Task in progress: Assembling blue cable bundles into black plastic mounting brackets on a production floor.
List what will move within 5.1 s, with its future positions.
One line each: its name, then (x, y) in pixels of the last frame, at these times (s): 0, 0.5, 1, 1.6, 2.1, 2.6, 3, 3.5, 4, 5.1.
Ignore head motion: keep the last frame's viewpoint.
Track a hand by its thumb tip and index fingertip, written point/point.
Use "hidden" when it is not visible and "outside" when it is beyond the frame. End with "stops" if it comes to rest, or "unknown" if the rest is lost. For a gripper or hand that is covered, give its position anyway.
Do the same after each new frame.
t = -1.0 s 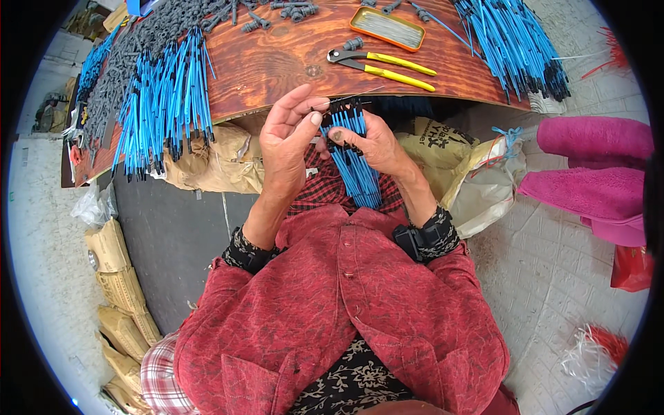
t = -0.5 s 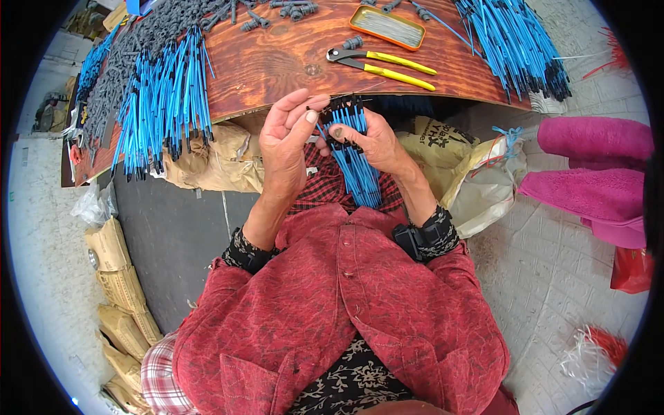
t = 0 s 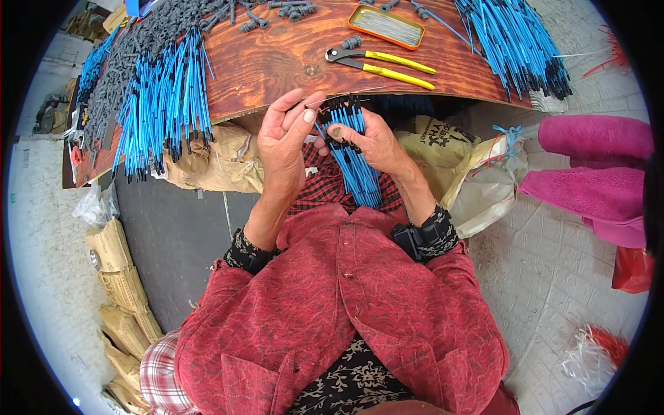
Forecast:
thin metal wire: (323, 101) (326, 101) (331, 100) (337, 100) (344, 94) (333, 107) (322, 122) (320, 127) (318, 115) (313, 114)
left hand: (309, 110)/(299, 93) (313, 112)/(301, 88) (329, 118)/(335, 100) (310, 114)/(318, 105) (306, 112)/(305, 112) (297, 113)/(303, 98) (338, 129)/(349, 99) (352, 123)/(365, 116) (349, 111)/(351, 88) (348, 109)/(347, 80)
right hand: (331, 129)/(326, 121) (330, 132)/(325, 124) (336, 132)/(333, 128) (335, 132)/(329, 134) (332, 132)/(329, 134) (335, 130)/(330, 129) (334, 140)/(328, 129) (330, 154)/(324, 126) (357, 134)/(369, 130) (360, 125)/(366, 118)

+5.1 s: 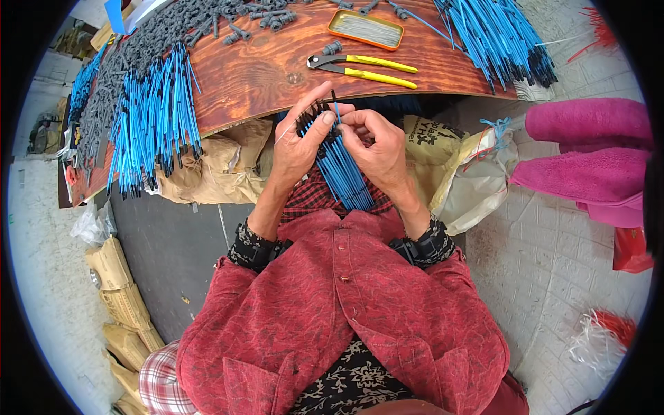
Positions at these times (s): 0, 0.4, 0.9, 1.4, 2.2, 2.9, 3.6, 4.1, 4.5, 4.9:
thin metal wire: (297, 121) (297, 121) (298, 120) (298, 120) (300, 119) (303, 115) hidden hidden (327, 102) (331, 101)
right hand: (344, 129)/(350, 122) (345, 128)/(351, 121) (344, 128)/(351, 122) (347, 128)/(349, 121) (346, 129)/(351, 124) (343, 131)/(347, 125) (339, 136)/(330, 136) (358, 136)/(356, 124) (373, 182)/(353, 190) (361, 166)/(340, 150)

